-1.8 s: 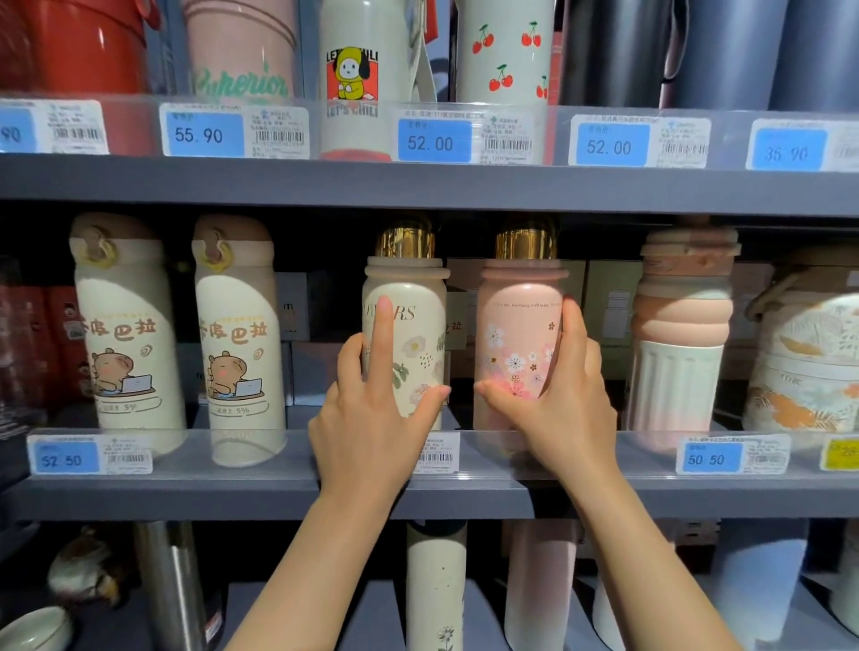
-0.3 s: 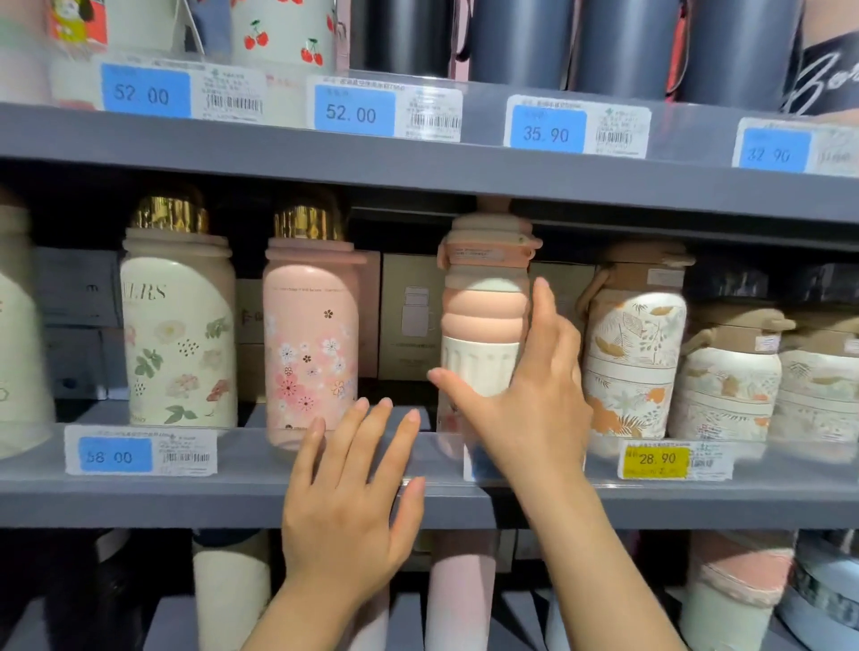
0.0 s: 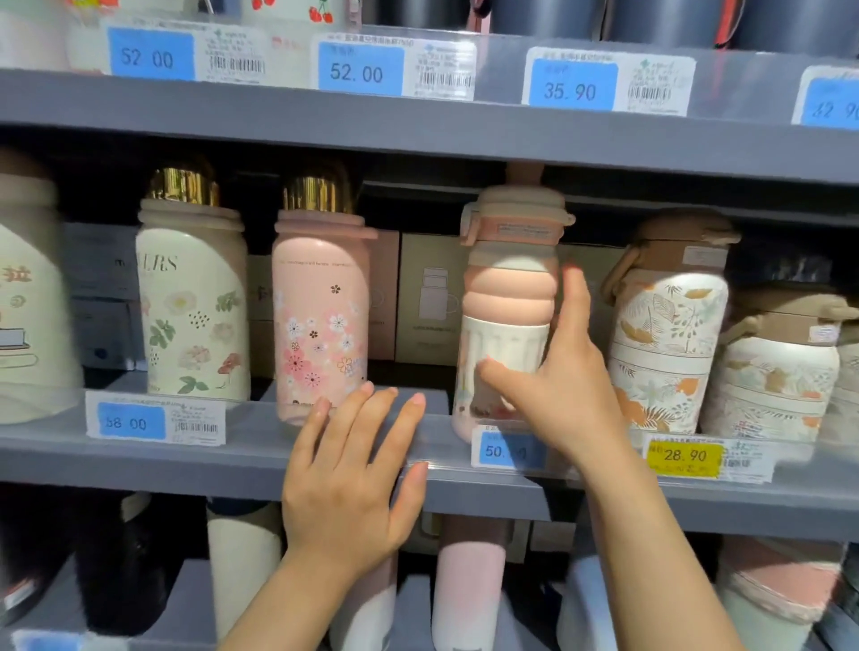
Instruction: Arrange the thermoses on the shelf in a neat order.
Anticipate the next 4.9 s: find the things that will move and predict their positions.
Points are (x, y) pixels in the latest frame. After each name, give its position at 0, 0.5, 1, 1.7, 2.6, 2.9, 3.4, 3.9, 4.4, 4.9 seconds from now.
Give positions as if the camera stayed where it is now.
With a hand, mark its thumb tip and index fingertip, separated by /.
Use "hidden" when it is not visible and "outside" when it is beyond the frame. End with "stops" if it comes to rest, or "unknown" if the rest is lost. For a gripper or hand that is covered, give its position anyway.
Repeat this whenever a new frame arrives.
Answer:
left hand: (411, 441)/(409, 387) (410, 442)/(408, 387) (411, 443)/(409, 388) (412, 448)/(407, 391) (603, 469)/(577, 404) (607, 463)/(574, 405) (604, 465)/(575, 406) stops
right hand: (484, 361)/(569, 259) (473, 372)/(568, 264) (464, 369)/(551, 261) (586, 414)/(649, 354) (611, 382)/(727, 275) (629, 376)/(737, 275) (620, 377)/(740, 282) (621, 376)/(732, 290) (613, 374)/(728, 286) (614, 370)/(702, 298)

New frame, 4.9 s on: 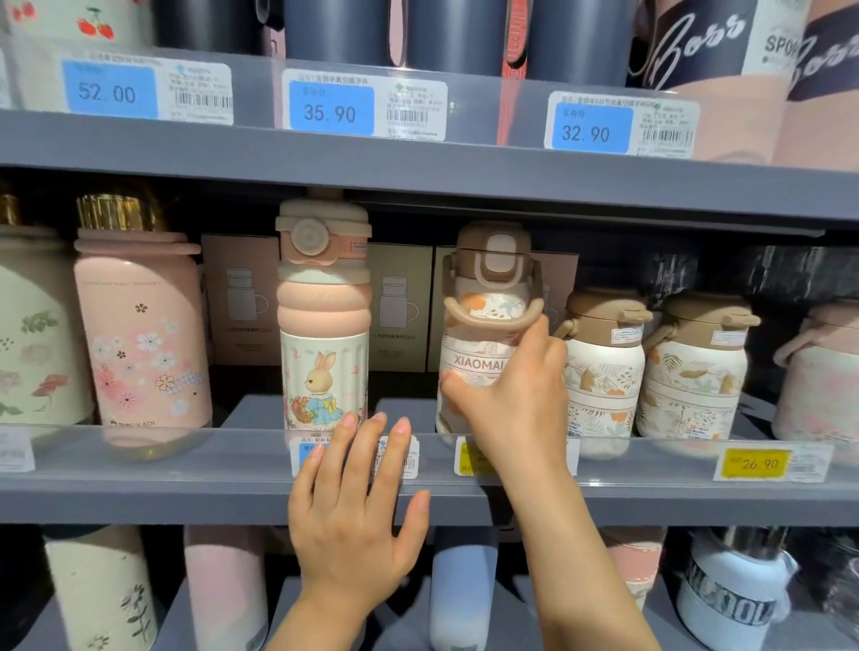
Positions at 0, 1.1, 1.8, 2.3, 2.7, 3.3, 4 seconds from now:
tall leaf-patterned Xiaomai thermos: (487, 336) (460, 336) stops
short leaf-patterned thermos with brown lid: (601, 373) (596, 366) (584, 366) stops
second short leaf-patterned thermos with brown lid: (694, 373) (694, 373) (694, 373) (694, 373) (694, 373) (694, 373) (715, 371)
left hand: (415, 473)/(396, 415) (412, 471)/(394, 413) (413, 474)/(395, 414) (413, 474)/(395, 415) (413, 472)/(395, 413) (532, 485)/(522, 420) (665, 470)/(639, 420)
right hand: (445, 375)/(529, 303) (547, 365)/(651, 302) (531, 382)/(643, 294) (535, 392)/(650, 297) (557, 398)/(648, 296) (675, 376)/(770, 321) (687, 400)/(778, 289)

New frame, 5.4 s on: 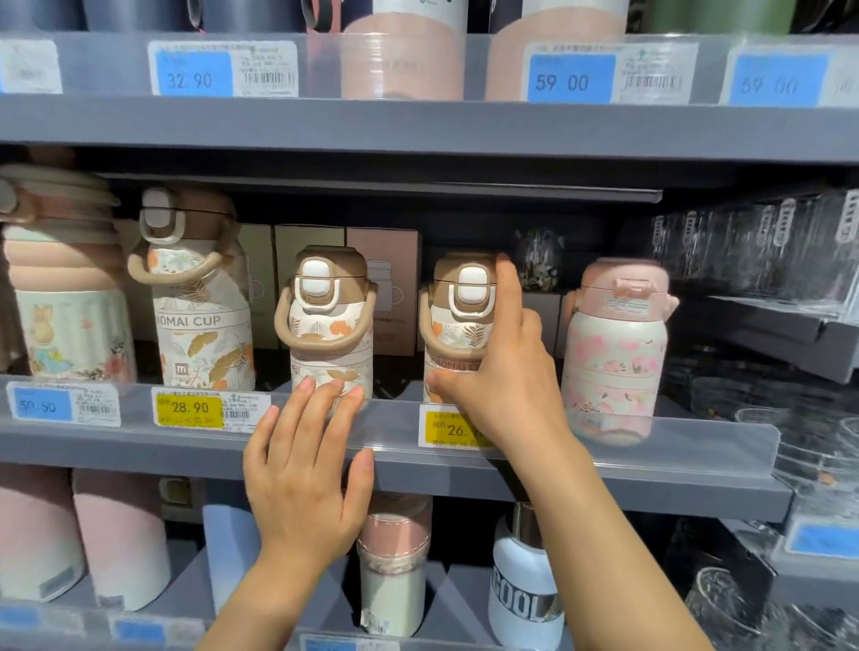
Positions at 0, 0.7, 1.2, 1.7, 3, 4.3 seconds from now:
short pink thermos with handle: (615, 352) (615, 351) (614, 351) (610, 349) (614, 348) (568, 349)
left hand: (360, 429)/(348, 379) (359, 431)/(346, 382) (359, 433)/(345, 383) (358, 432)/(344, 380) (357, 432)/(345, 382) (324, 471)/(329, 410)
right hand: (430, 374)/(501, 256) (573, 346)/(687, 268) (584, 365)/(693, 259) (588, 367)/(694, 261) (572, 382)/(671, 266) (458, 393)/(511, 334)

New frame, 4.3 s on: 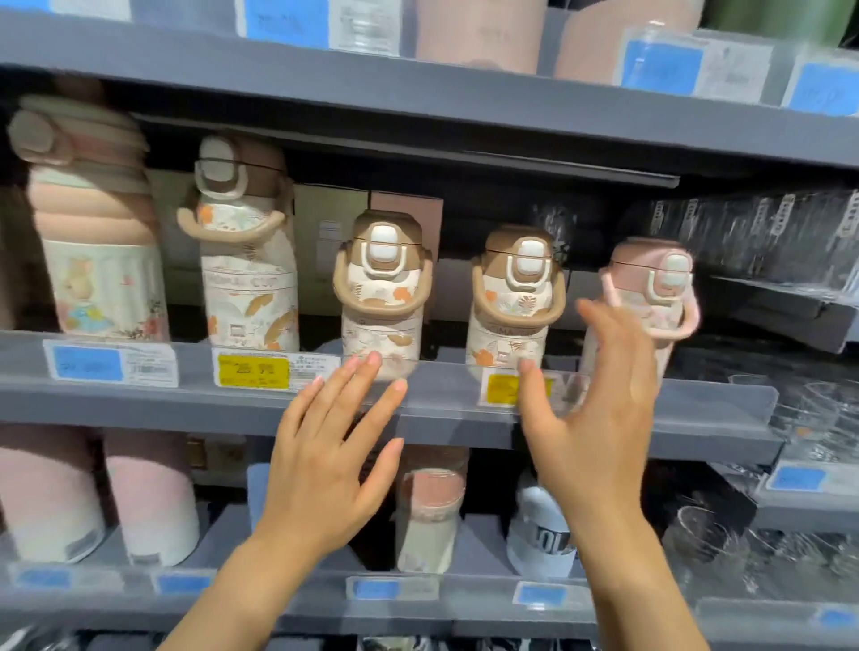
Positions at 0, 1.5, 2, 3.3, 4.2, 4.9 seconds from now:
left hand: (392, 429)/(396, 372) outside outside outside outside outside
right hand: (531, 357)/(583, 305) outside outside outside outside outside

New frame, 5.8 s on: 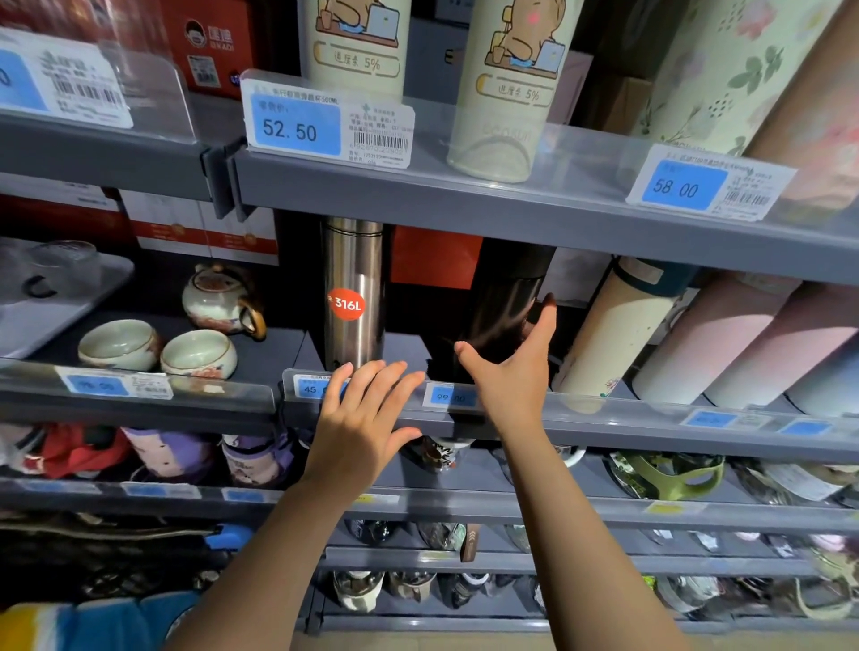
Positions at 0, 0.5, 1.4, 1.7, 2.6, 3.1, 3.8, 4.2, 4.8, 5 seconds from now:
black thermos with speckled design: (502, 309) (502, 309) (499, 312) (494, 313) (483, 319) stops
cream flower thermos with dark teal lid: (616, 332) (616, 332) (616, 332) (616, 332) (616, 332) (611, 334) (601, 327) (602, 327) (600, 328) (590, 323)
left hand: (416, 424)/(408, 367) (416, 425)/(408, 368) (414, 426)/(407, 368) (415, 425)/(407, 367) (427, 425)/(403, 375) (473, 430)/(452, 380) (474, 430)/(454, 382) (457, 432)/(455, 383) (474, 429)/(454, 384) (475, 429)/(455, 383)
right hand: (460, 343)/(547, 297) (471, 351)/(548, 299) (458, 335)/(540, 301) (462, 346)/(511, 311) (546, 395)/(589, 356) (583, 355)/(647, 317) (573, 360)/(619, 322) (582, 367)/(625, 322) (580, 360)/(614, 325) (564, 356)/(605, 328)

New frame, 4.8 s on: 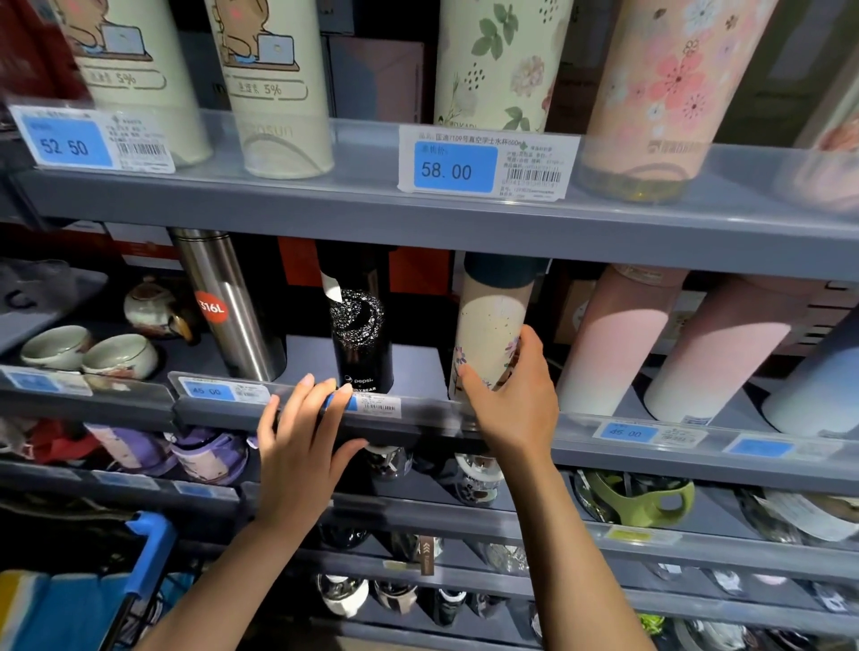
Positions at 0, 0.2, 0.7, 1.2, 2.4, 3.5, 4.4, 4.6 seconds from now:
pink gradient Leisure thermos: (615, 341) (615, 341) (615, 341) (615, 341) (606, 348) (592, 341) stops
left hand: (361, 433)/(337, 387) (362, 433)/(338, 386) (361, 431)/(338, 383) (364, 435)/(339, 382) (522, 447)/(497, 402) (512, 454)/(498, 405) stops
right hand: (466, 363)/(512, 326) (451, 359)/(505, 329) (447, 358)/(499, 333) (488, 407)/(546, 380) (584, 387)/(623, 329) (572, 378)/(629, 327) (563, 381)/(607, 335) (558, 373)/(612, 335)

